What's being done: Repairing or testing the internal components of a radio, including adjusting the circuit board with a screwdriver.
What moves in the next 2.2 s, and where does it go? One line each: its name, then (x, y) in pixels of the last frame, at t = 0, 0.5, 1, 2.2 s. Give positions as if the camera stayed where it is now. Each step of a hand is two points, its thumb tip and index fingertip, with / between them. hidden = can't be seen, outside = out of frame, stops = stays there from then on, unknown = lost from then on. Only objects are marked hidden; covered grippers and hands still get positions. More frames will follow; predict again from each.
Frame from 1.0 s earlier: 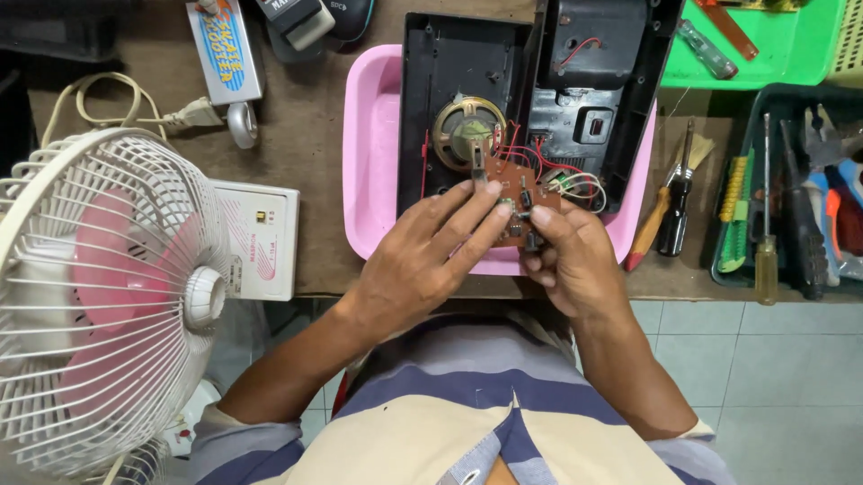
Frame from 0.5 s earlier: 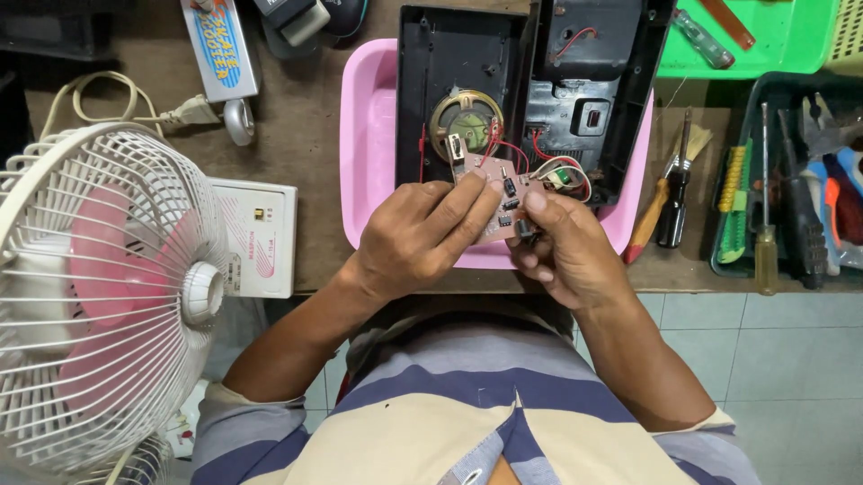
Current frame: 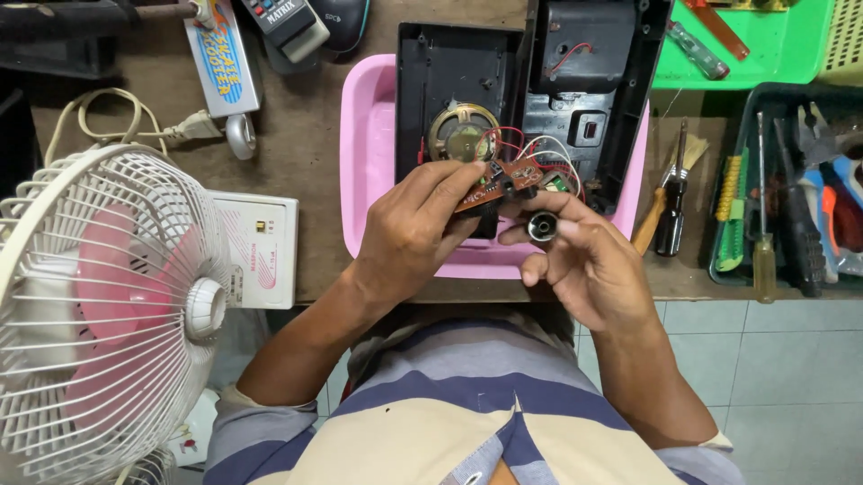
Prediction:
brown radio circuit board: (498, 186) (495, 167) (499, 165) (518, 193)
round black and silver knob: (542, 226) (544, 205) (553, 192) (560, 197)
left hand: (480, 199)/(483, 167) (499, 197)/(496, 158) (505, 198)/(498, 167) (508, 217)/(508, 176)
right hand: (563, 231)/(524, 205) (555, 218)/(542, 181) (559, 211)/(562, 164) (554, 211)/(576, 180)

